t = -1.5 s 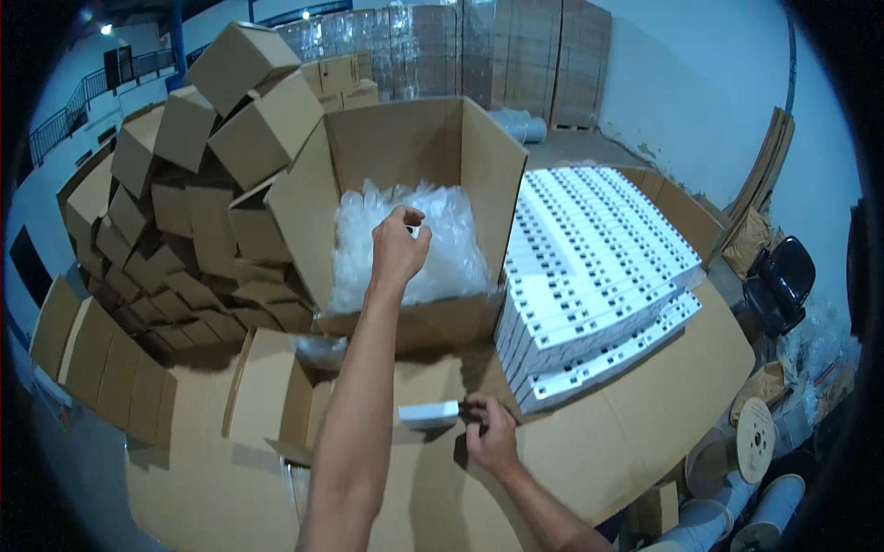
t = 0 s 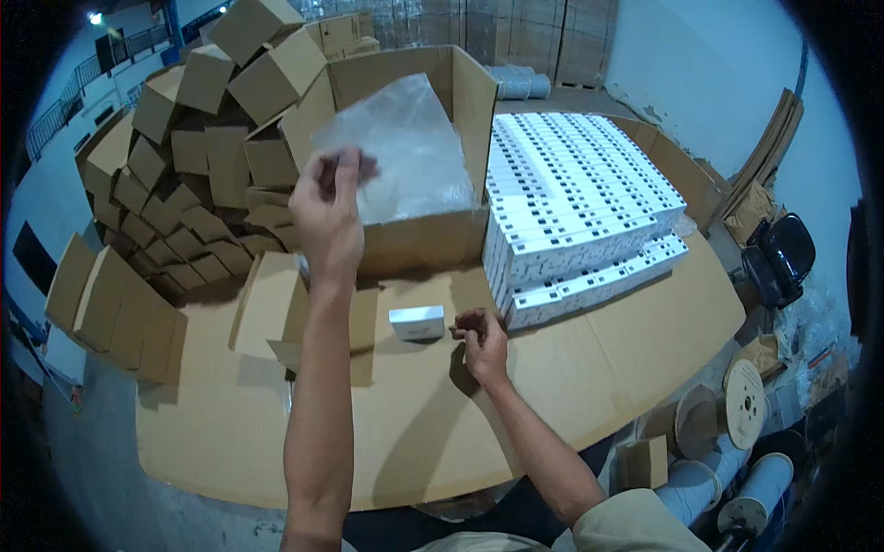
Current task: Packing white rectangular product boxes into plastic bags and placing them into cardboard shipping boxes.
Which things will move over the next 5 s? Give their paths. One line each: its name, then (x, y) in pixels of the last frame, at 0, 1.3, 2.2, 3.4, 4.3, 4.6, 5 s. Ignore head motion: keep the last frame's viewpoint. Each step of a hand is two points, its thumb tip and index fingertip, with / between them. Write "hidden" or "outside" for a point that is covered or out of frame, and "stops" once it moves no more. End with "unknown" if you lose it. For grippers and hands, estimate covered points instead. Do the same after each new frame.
white rectangular product box: (417, 323) (417, 323) (417, 323) (417, 323) (417, 323) (416, 324) (428, 301)
clear plastic bag: (394, 149) (425, 379) (428, 383) (418, 378) (425, 372) (418, 367) (418, 366)
left hand: (350, 150)/(362, 152) (383, 362)/(393, 374) (429, 378)/(406, 369) (445, 394)/(408, 358) (442, 392)/(403, 357) (431, 385)/(398, 348) (430, 385)/(396, 349)
right hand: (469, 325)/(465, 319) (462, 338)/(456, 343) (475, 333)/(472, 333) (422, 390)/(398, 368) (459, 308)/(455, 283) (442, 331)/(435, 305) (451, 314)/(457, 289)

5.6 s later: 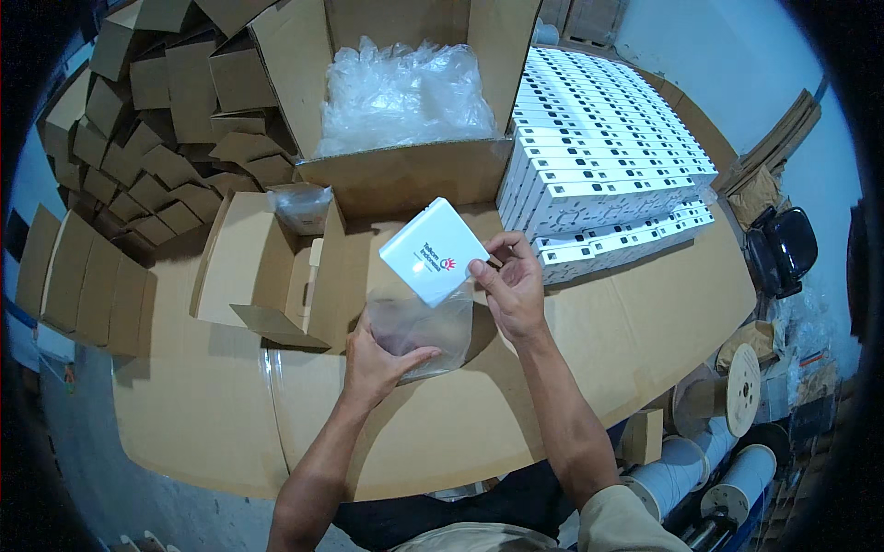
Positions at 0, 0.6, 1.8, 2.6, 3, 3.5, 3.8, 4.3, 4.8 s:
white rectangular product box: (435, 253) (428, 296) (419, 330) (421, 298) stops
clear plastic bag: (421, 331) (424, 332) (416, 324) (421, 297) stops
left hand: (436, 352)/(397, 309) (440, 352)/(402, 310) (384, 306)/(392, 301) (377, 279)/(394, 268) (410, 303)/(405, 284) (400, 292)/(395, 292) (397, 286)/(387, 287) (398, 287)/(383, 282) (395, 289)/(364, 272)
right hand: (472, 267)/(486, 248) (462, 279)/(469, 263) (435, 295)/(429, 291) (450, 274)/(434, 265) (436, 302)/(432, 282) (443, 291)/(448, 291) (443, 283)/(453, 273) (448, 306)/(437, 297) (444, 303)/(436, 286)

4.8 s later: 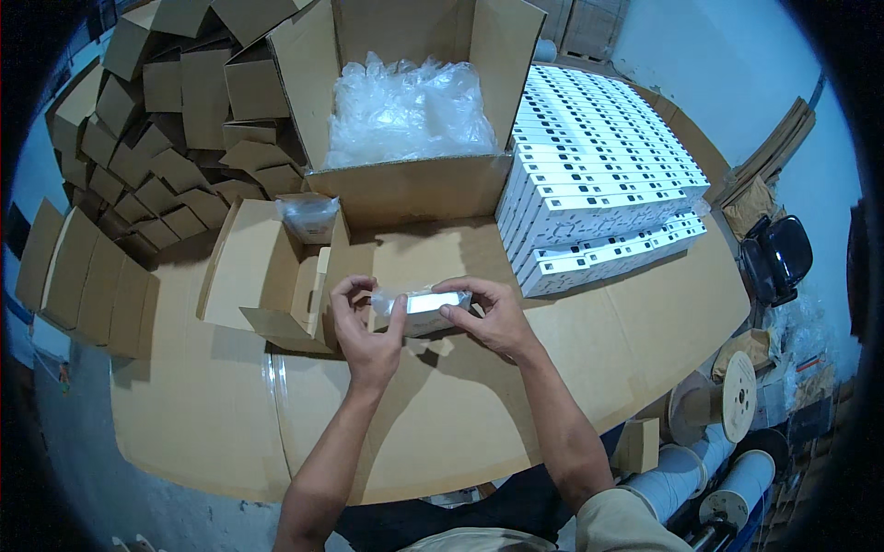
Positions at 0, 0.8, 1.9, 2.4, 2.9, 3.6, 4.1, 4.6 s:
white rectangular product box: (425, 310) (424, 309) (424, 289) (315, 211) (308, 211) (311, 224) stops
clear plastic bag: (423, 309) (423, 309) (420, 290) (311, 212) (306, 211) (309, 222) stops
left hand: (398, 297)/(369, 280) (420, 314)/(408, 286) (408, 390)/(377, 346) (422, 419)/(396, 379) (425, 415)/(400, 377) (424, 417)/(398, 378) (423, 414)/(398, 375) (414, 384)/(393, 345)
right hand: (445, 311)/(437, 294) (449, 310)/(440, 281) (454, 295)/(454, 277) (359, 222)/(358, 200) (348, 211)/(334, 192) (338, 221)/(327, 205) (334, 225)/(337, 217) (440, 252)/(438, 216)

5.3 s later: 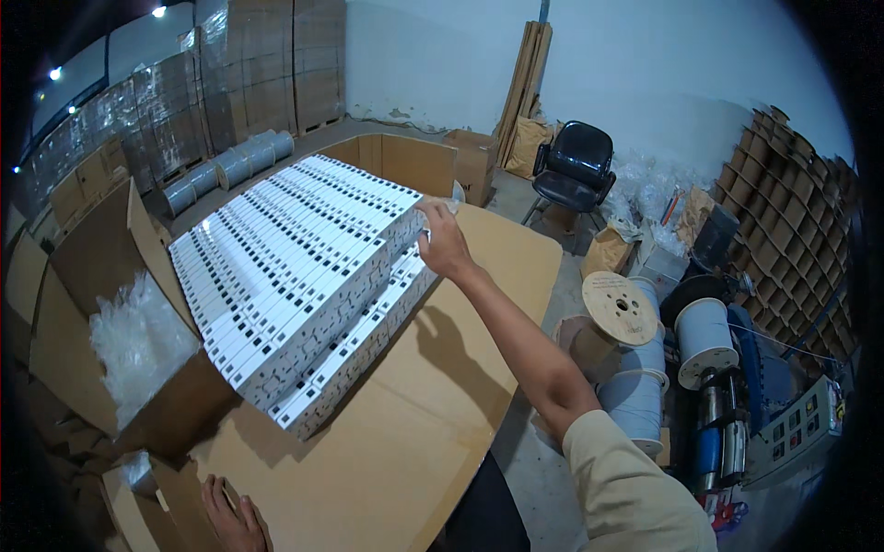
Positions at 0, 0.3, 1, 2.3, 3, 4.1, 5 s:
white rectangular product box: (418, 225) (422, 214) (423, 230) (222, 480) (234, 472) (225, 481) (225, 481)
left hand: (242, 499)/(217, 480) (241, 499)/(217, 482) (239, 497)/(217, 482) (198, 489)/(210, 479) (233, 494)/(215, 478) (153, 430)/(143, 419) (160, 289)/(149, 279)
right hand: (420, 236)/(414, 208) (427, 221)/(414, 195) (439, 225)/(430, 213) (245, 477)/(235, 465) (265, 467)/(249, 442) (290, 461)/(264, 441) (283, 470)/(267, 446)

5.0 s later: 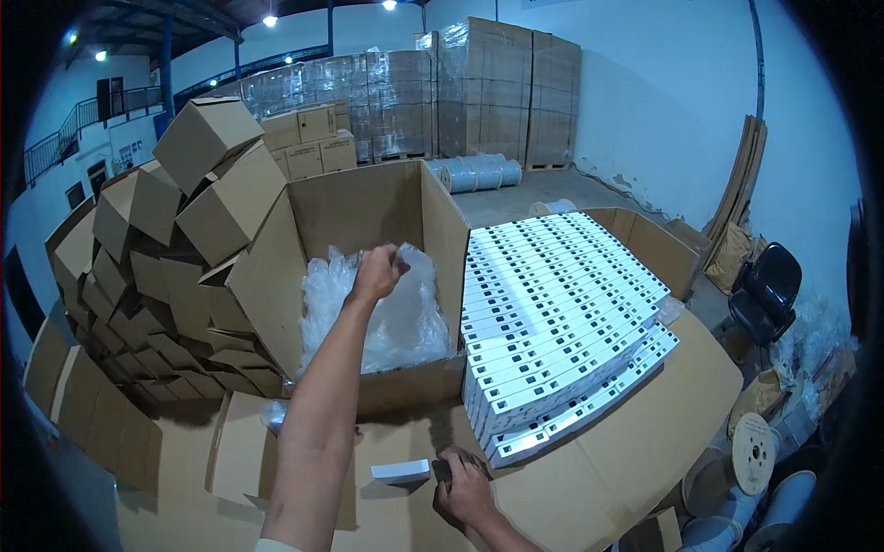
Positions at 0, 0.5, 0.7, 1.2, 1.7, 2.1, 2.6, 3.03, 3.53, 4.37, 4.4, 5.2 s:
clear plastic bag: (401, 262) (377, 229) (362, 216) (360, 420) (411, 515) (405, 518) (421, 537) (408, 528) (414, 518) (423, 526) (424, 526) (410, 534)
left hand: (404, 271)/(395, 257) (372, 225)/(370, 229) (356, 211)/(356, 214) (351, 422)/(351, 424) (386, 513)/(386, 514) (363, 506)/(368, 503) (377, 511)/(377, 505) (365, 506)/(366, 501) (407, 538)/(396, 517) (382, 514)/(391, 518) stops
right hand: (444, 479)/(445, 455) (443, 481)/(444, 455) (444, 481)/(443, 457) (457, 473)/(457, 462) (425, 528)/(429, 512) (447, 517)/(446, 506) (440, 509)/(439, 501) (435, 512)/(440, 510) (446, 503)/(448, 504) (459, 493)/(454, 491) (463, 491)/(458, 487) (416, 526)/(412, 518)

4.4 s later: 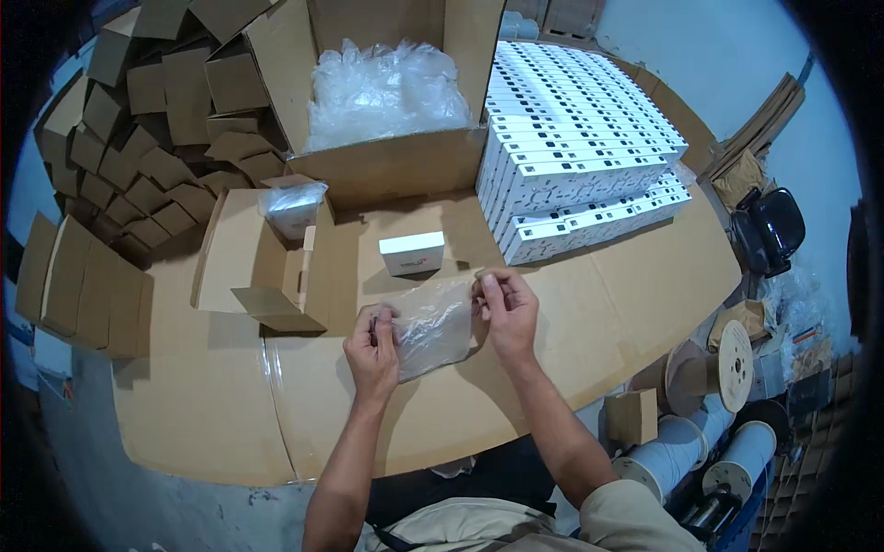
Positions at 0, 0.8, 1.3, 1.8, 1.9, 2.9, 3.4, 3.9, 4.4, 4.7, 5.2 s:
white rectangular product box: (413, 254) (413, 254) (413, 254) (413, 254) (413, 254) (414, 256) (418, 231) (424, 228) (422, 259) (418, 279) (417, 298)
clear plastic bag: (431, 327) (416, 334) (406, 330) (408, 319) (407, 322) (415, 313) stops
left hand: (384, 310)/(394, 318) (383, 312)/(392, 312) (433, 339)/(398, 307) (431, 337)/(398, 308) (429, 338)/(396, 309) (431, 335)/(390, 307) (431, 335)/(390, 305) (431, 333)/(389, 302) (432, 332)/(390, 301) (430, 334)/(389, 305) (399, 310)/(387, 299)
right hand: (476, 282)/(470, 279) (425, 319)/(422, 306) (422, 321)/(409, 307) (423, 332)/(401, 320) (417, 335)/(394, 319) (447, 270)/(434, 244) (448, 247)/(452, 226) (462, 242)/(476, 230) (458, 253)/(470, 241) (451, 262)/(461, 250) (445, 271)/(450, 260)

